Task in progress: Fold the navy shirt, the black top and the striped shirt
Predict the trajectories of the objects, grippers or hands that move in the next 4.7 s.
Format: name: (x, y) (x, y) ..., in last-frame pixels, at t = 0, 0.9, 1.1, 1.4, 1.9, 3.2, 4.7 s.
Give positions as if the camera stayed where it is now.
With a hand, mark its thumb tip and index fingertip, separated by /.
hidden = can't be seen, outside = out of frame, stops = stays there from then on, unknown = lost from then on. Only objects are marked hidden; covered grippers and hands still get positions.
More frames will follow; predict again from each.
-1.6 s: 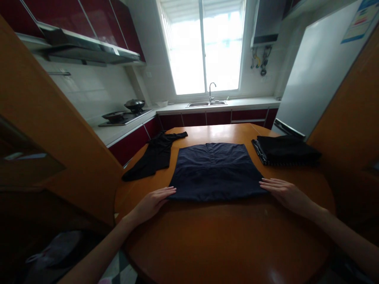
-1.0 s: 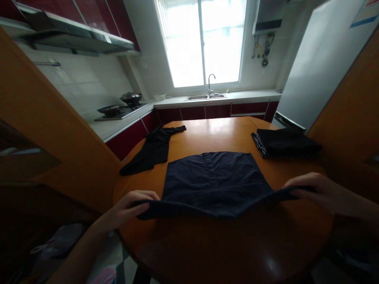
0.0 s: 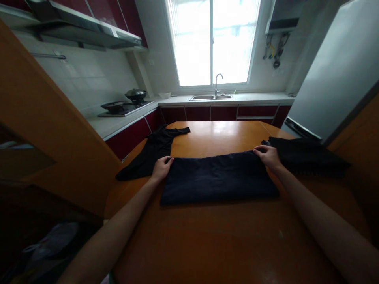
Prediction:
left hand: (175, 159)/(174, 160) (222, 185)/(222, 172) (202, 183)/(202, 171) (202, 175)/(201, 164) (218, 169)/(218, 159) (199, 164)/(199, 157) (188, 195)/(191, 180)
right hand: (252, 151)/(253, 150) (222, 182)/(221, 170) (239, 180)/(240, 168) (238, 170)/(240, 159) (218, 168)/(218, 159) (240, 164)/(242, 156) (254, 180)/(251, 169)

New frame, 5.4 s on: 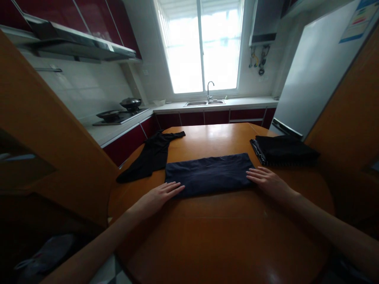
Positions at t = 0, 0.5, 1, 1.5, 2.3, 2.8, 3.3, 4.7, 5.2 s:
navy shirt: (211, 174) (213, 181) (213, 180) (215, 181) (215, 181) (215, 181) (208, 181) hidden (215, 180)
left hand: (166, 195)/(184, 187) (158, 186)/(164, 183) (179, 164)/(176, 167) (217, 172)/(218, 163) (199, 171)/(196, 161) (225, 195)/(226, 178) (235, 221)/(247, 206) (219, 187)/(223, 182) (216, 173)/(215, 163)
right hand: (257, 180)/(244, 179) (270, 174)/(264, 173) (246, 154)/(249, 156) (216, 171)/(214, 161) (240, 167)/(244, 158) (227, 196)/(223, 174) (255, 168)/(258, 164) unknown

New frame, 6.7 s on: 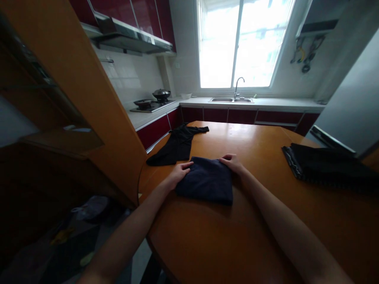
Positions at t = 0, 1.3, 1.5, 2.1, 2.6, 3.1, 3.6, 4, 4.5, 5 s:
left hand: (191, 171)/(193, 162) (197, 156)/(198, 156) (196, 156)/(195, 157) (201, 164)/(202, 157) (216, 174)/(218, 164) (198, 157)/(200, 154) (207, 168)/(207, 160) (209, 168)/(208, 159) (208, 169)/(203, 160) (225, 178)/(224, 164)
right hand: (219, 160)/(220, 162) (220, 156)/(221, 154) (220, 157)/(221, 154) (220, 159)/(221, 155) (222, 158)/(222, 156) (229, 157)/(225, 153) (220, 166)/(219, 158) (222, 161)/(220, 153) (230, 160)/(234, 159) (226, 160)/(228, 162)

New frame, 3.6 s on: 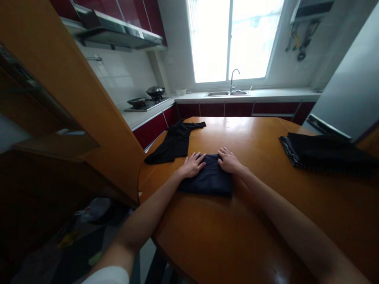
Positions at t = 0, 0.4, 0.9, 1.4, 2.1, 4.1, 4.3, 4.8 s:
navy shirt: (208, 175) (208, 175) (208, 175) (208, 174) (208, 174) (216, 144) (243, 146) (320, 157)
left hand: (206, 163)/(205, 154) (208, 162)/(206, 153) (207, 163)/(201, 155) (224, 171)/(222, 157) (221, 169)/(218, 155) (206, 136)/(198, 108) (221, 140)/(215, 120) (290, 146)/(279, 127)
right hand: (219, 159)/(218, 151) (220, 154)/(218, 147) (228, 153)/(232, 152) (224, 153)/(226, 155) (222, 152)/(225, 155) (238, 140)/(232, 140) (262, 140)/(260, 137) (355, 154)/(354, 152)

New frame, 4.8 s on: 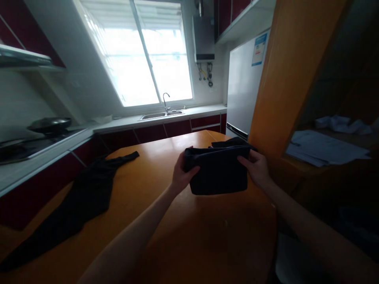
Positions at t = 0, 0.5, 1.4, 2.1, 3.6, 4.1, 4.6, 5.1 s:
navy shirt: (218, 170) (237, 132) (233, 146) (234, 149) stops
left hand: (201, 166)/(192, 150) (224, 130)/(216, 124) (219, 136)/(216, 139) (219, 138)/(216, 134) (173, 201)/(177, 189) (173, 201)/(178, 189) (174, 203)/(180, 192) (150, 195)/(152, 191)
right hand: (237, 158)/(238, 155) (254, 117)/(256, 115) (232, 133)/(236, 132) (233, 134)/(234, 131) (176, 198)/(175, 188) (175, 198)/(175, 188) (178, 199)/(177, 189) (179, 199)/(178, 190)

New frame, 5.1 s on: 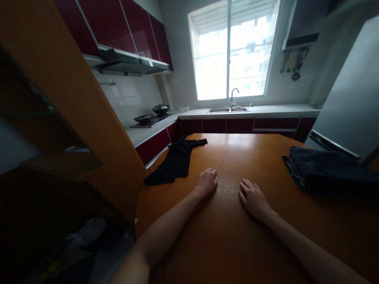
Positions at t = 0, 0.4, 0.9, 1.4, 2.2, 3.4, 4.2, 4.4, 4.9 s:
black top: (174, 162) (177, 160) (197, 164) (210, 170) (216, 160) (211, 168) (209, 165) (213, 163) (198, 163)
left hand: (216, 177)/(217, 174) (180, 171)/(174, 168) (215, 181)/(216, 180) (197, 169)/(202, 164) (201, 169)/(203, 163) (231, 188)/(236, 184) (224, 199)/(231, 182) (212, 173)/(216, 170) (171, 159)/(169, 155)
right hand: (241, 193)/(240, 184) (241, 193)/(240, 184) (242, 188)/(239, 182) (227, 207)/(222, 203) (245, 185)/(247, 183) (243, 168)/(241, 167) (234, 185)/(232, 183) (238, 180)/(235, 178) (235, 185)/(233, 185)

